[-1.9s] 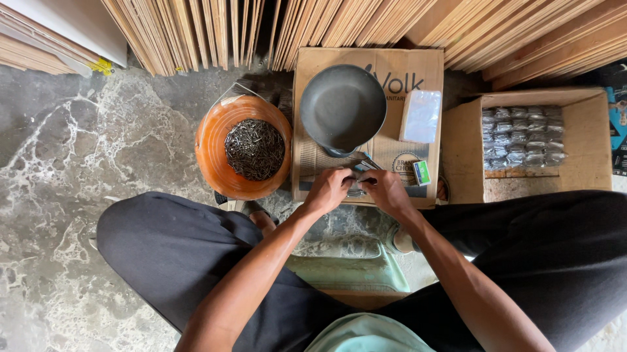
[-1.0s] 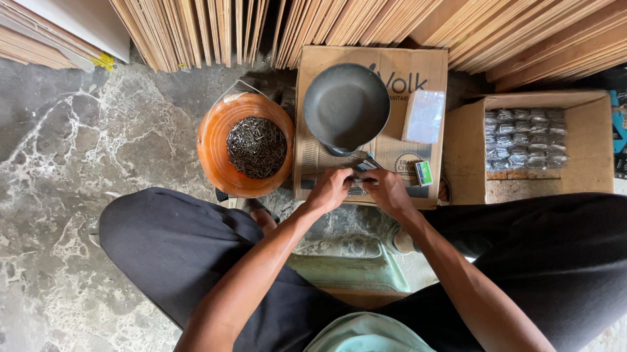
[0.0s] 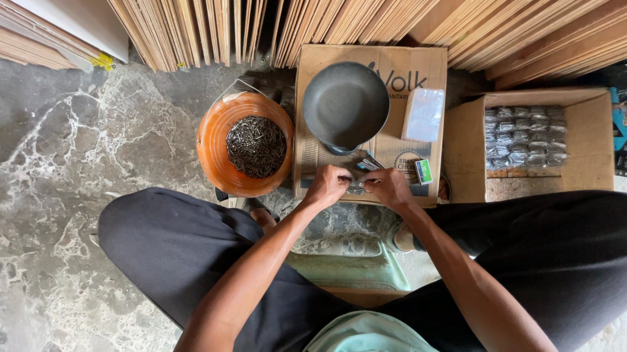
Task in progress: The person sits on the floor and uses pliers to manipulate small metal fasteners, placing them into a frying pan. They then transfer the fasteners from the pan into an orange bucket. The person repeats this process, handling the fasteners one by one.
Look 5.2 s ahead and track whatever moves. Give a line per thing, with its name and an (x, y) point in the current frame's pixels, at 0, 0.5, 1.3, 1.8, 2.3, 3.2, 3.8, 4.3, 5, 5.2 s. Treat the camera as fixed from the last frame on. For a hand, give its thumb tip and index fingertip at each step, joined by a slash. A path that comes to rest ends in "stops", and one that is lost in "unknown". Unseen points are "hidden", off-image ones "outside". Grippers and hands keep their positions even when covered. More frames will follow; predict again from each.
metal stapler with blue tips: (369, 163) (369, 163) (373, 166) (368, 163) (371, 165) (364, 191) (364, 189) (363, 188) (369, 182) (376, 164)
left hand: (349, 182)/(357, 180) (354, 184)/(358, 182) (351, 188)/(351, 188) (355, 188)/(352, 189) (352, 190)/(350, 191) (351, 188)/(351, 189) (352, 188)/(351, 186) (354, 200)/(359, 176) (352, 193)/(357, 181) (353, 195)/(355, 184)
right hand: (362, 183)/(360, 179) (360, 183)/(360, 173) (364, 176)/(372, 164) (361, 185)/(360, 179) (368, 177)/(378, 161) (361, 201)/(361, 178) (362, 198)/(365, 186) (362, 195)/(366, 189) (370, 185)/(372, 182) (373, 174)/(379, 160)

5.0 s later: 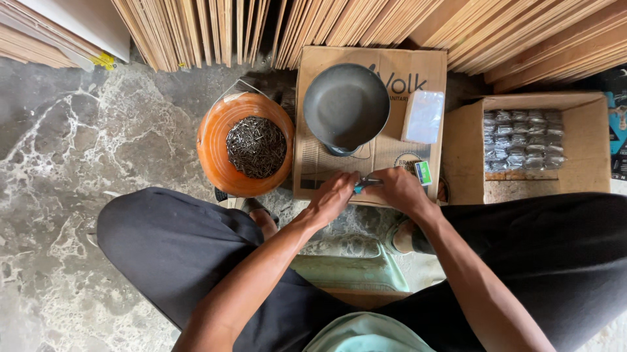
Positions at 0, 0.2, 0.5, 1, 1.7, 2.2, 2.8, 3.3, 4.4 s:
small clear plastic bag of nails: (359, 188) (360, 186) (359, 183) (377, 182) outside (549, 193) (572, 190) (573, 193) hidden
metal stapler with blue tips: (367, 183) (375, 165) (379, 172) stops
left hand: (350, 194)/(356, 182) (351, 195)/(354, 185) (352, 193)/(353, 184) (365, 200)/(371, 181) (591, 167)/(603, 148) (548, 179)/(553, 176) (550, 185)/(569, 179) (557, 185)/(577, 175) (402, 179)/(394, 185)
right hand: (369, 186)/(371, 183) (372, 174)/(378, 161) (365, 190)/(364, 176) (384, 175)/(376, 171) outside (547, 187)/(549, 194) (567, 180)/(564, 190) (570, 186)/(572, 189) (417, 159)/(410, 160)

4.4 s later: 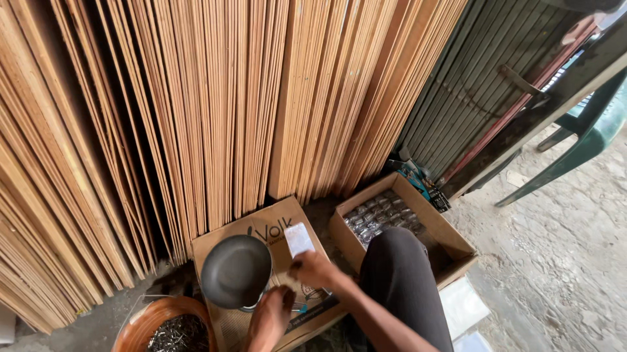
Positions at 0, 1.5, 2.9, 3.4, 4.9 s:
left hand: (292, 294)/(290, 301) (191, 336)/(185, 336) (196, 323)/(193, 316) (184, 329)/(182, 322) (174, 346)/(178, 346)
right hand: (292, 272)/(290, 274) (207, 345)/(205, 339) (211, 343)/(210, 342) (202, 336)/(202, 335) (216, 265)/(221, 257)

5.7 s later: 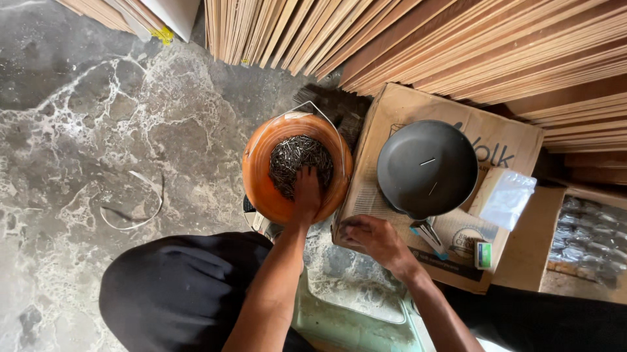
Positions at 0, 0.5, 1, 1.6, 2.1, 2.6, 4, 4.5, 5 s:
pinch of small metal nails: hidden hidden (313, 174) (386, 182) (404, 185) (397, 185) stops
pinch of small metal nails: hidden hidden hidden hidden hidden hidden (402, 194) (404, 176) (404, 176)
left hand: (313, 190)/(313, 169) (314, 184)/(318, 181) (321, 183)/(325, 183) (385, 193)/(382, 181) (311, 197)/(312, 190) (317, 182)/(320, 170) (400, 204)/(403, 200) (305, 185)/(307, 182) (318, 189)/(319, 173)
right hand: (349, 231)/(342, 224) (350, 227)/(343, 218) (342, 226)/(341, 208) (418, 193)/(401, 187) (406, 202)/(405, 180) (358, 224)/(350, 213) (417, 191)/(395, 201) (428, 196)/(421, 189) (366, 217)/(362, 199)

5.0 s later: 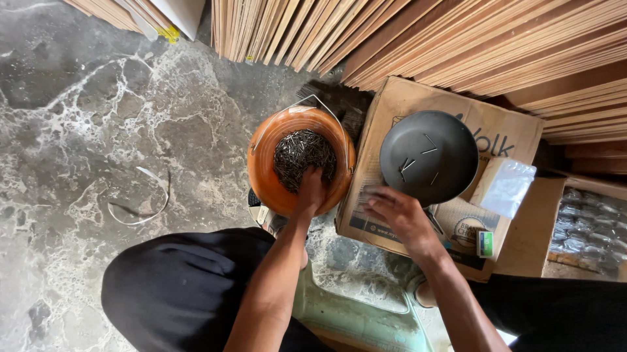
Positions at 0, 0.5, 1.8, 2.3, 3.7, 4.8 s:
left hand: (322, 182)/(322, 167) (322, 177)/(326, 172) (399, 189)/(401, 178) (309, 198)/(311, 182) (323, 171)/(323, 171) (323, 166)/(323, 163)
right hand: (370, 203)/(366, 186) (362, 198)/(355, 186) (416, 180)/(395, 184) (429, 175)/(431, 169) (374, 207)/(367, 196) (438, 185)/(430, 178)

